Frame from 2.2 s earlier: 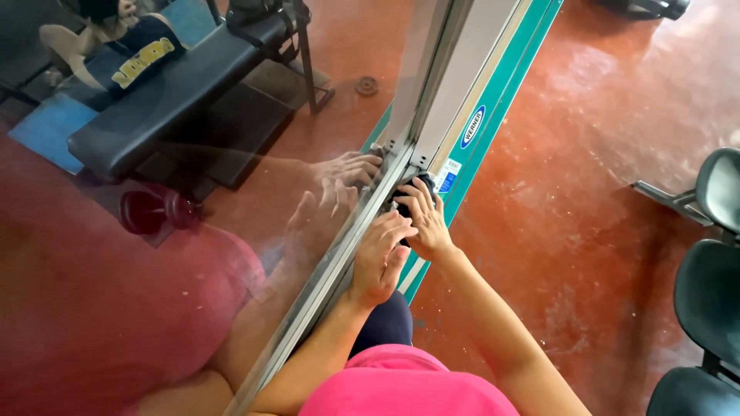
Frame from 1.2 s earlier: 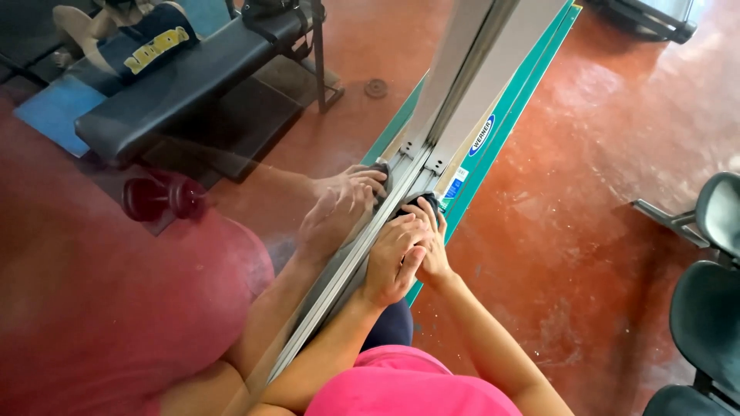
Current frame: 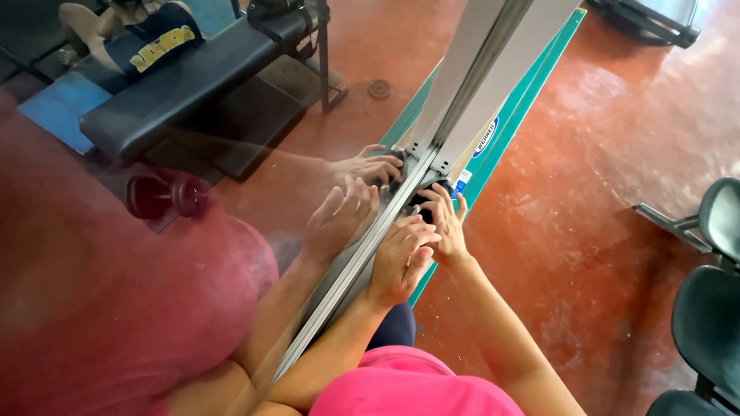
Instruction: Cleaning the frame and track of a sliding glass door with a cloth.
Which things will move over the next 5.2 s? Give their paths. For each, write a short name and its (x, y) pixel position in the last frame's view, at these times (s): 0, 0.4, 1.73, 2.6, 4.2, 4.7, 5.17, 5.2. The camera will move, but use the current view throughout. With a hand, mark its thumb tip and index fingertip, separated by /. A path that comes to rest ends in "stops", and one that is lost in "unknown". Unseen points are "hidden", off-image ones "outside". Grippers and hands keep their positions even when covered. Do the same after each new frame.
left hand: (431, 251)/(444, 236) (431, 254)/(443, 240) (434, 253)/(446, 237) (433, 250)/(448, 233) (364, 206)/(392, 198) (423, 256)/(440, 239) stops
right hand: (414, 229)/(420, 208) (408, 237)/(410, 224) (405, 255)/(398, 240) (417, 215)/(419, 201) (394, 261)/(385, 244) (402, 238)/(405, 210) stops

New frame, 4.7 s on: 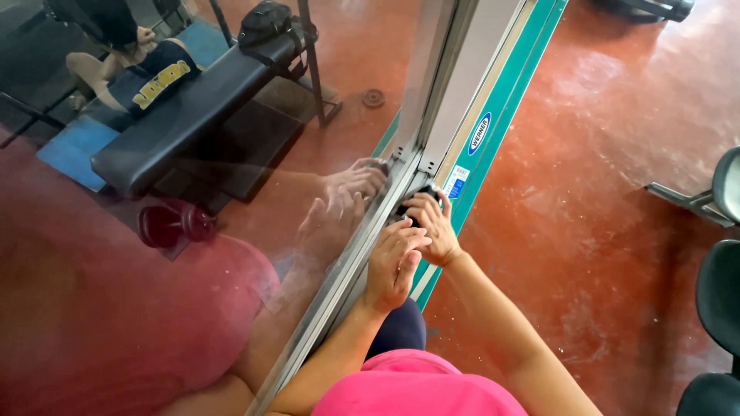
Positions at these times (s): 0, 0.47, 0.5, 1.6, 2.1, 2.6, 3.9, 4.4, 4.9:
right hand: (401, 242)/(402, 214) (401, 236)/(402, 215) (400, 240)/(400, 219) (403, 228)/(404, 210) (389, 279)/(379, 261) (394, 244)/(393, 221) (380, 277)/(373, 254) (400, 213)/(403, 203) (381, 284)/(374, 266)

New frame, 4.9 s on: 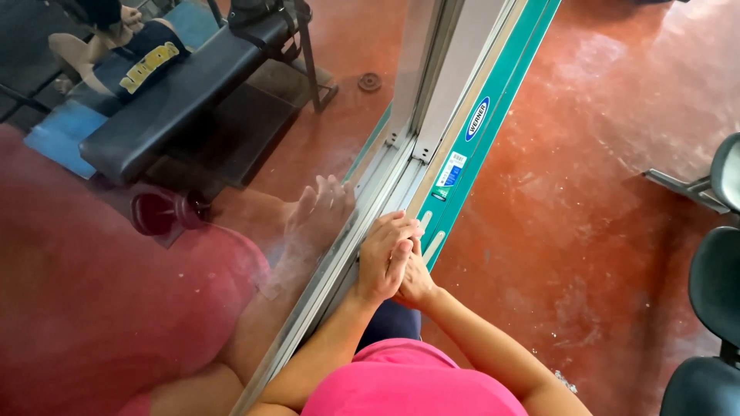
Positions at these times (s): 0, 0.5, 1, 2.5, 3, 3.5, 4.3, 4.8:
dark cleaning cloth: (418, 182) (419, 187) (415, 197) hidden (412, 209) (411, 199) (408, 225) (414, 190)
left hand: (407, 244)/(424, 231) (415, 242)/(421, 236) (419, 232)/(412, 210) (319, 197)/(347, 191) (406, 249)/(421, 241) (404, 243)/(418, 236) stops
right hand: (382, 269)/(375, 251) (400, 217)/(399, 201) (389, 227)/(390, 209) (387, 263)/(379, 246) (398, 259)/(390, 227) (393, 233)/(391, 214) (389, 278)/(379, 249) (400, 215)/(399, 197)

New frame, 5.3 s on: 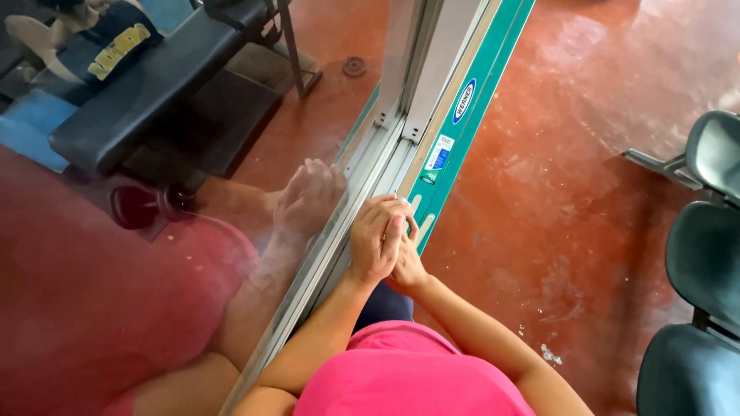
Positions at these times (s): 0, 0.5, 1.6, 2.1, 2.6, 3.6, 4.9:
dark cleaning cloth: (402, 188) (404, 206) (399, 185) (408, 161) (401, 167) stops
right hand: (376, 250)/(369, 230) (384, 249)/(375, 230) (382, 207)/(388, 190) (391, 170)/(396, 157) (380, 188)/(385, 176) (381, 207)/(391, 171) (388, 184)/(397, 158)

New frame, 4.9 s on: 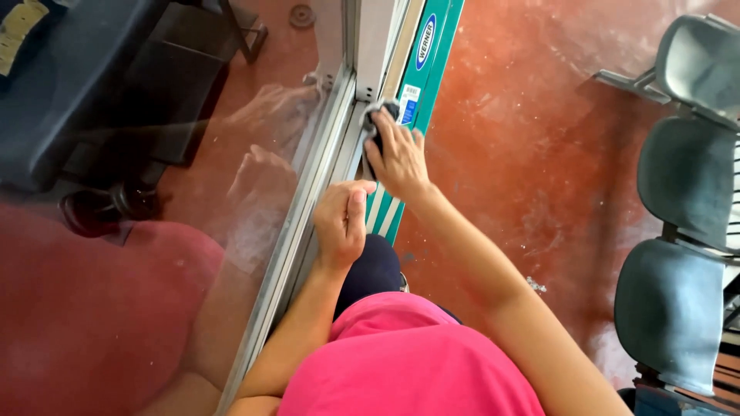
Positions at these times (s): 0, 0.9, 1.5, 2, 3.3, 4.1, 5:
dark cleaning cloth: (378, 127) (385, 115) (377, 139) (375, 162) (394, 109) stops
right hand: (365, 144)/(373, 114) (378, 117)/(386, 103) (367, 158)/(374, 136) (365, 184)/(367, 156) (386, 112)/(389, 100) stops

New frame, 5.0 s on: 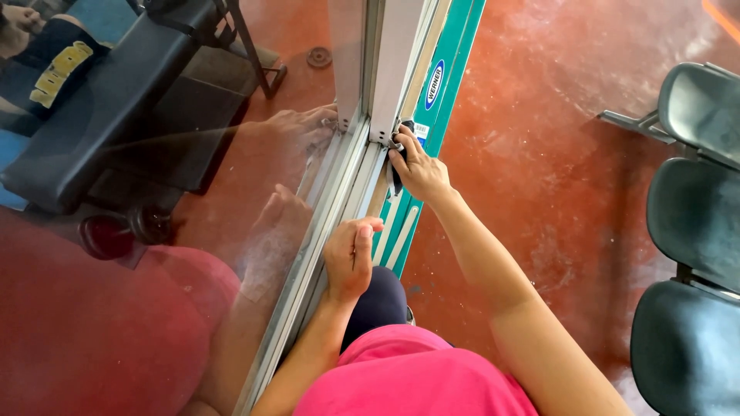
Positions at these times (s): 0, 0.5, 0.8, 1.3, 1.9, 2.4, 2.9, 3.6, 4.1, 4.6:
dark cleaning cloth: (399, 148) (400, 149) (399, 148) (399, 152) (399, 143) (391, 174) (396, 163) (417, 108) (406, 137) (390, 223)
left hand: (362, 229)/(385, 227) (362, 229)/(385, 227) (363, 227)/(386, 226) (363, 227)/(385, 227) (363, 225)/(385, 224) (362, 226)/(384, 227) (362, 226)/(386, 226) (367, 223)/(387, 223) (371, 227)/(387, 229) (377, 236)/(398, 242)
right hand: (392, 155)/(396, 144) (393, 156)/(396, 144) (392, 155)/(396, 142) (392, 157)/(395, 144) (390, 147)/(394, 136) (385, 186)/(386, 169) (392, 170)/(393, 153) (420, 100)/(418, 93) (403, 149)/(406, 128) (380, 259)/(375, 232)

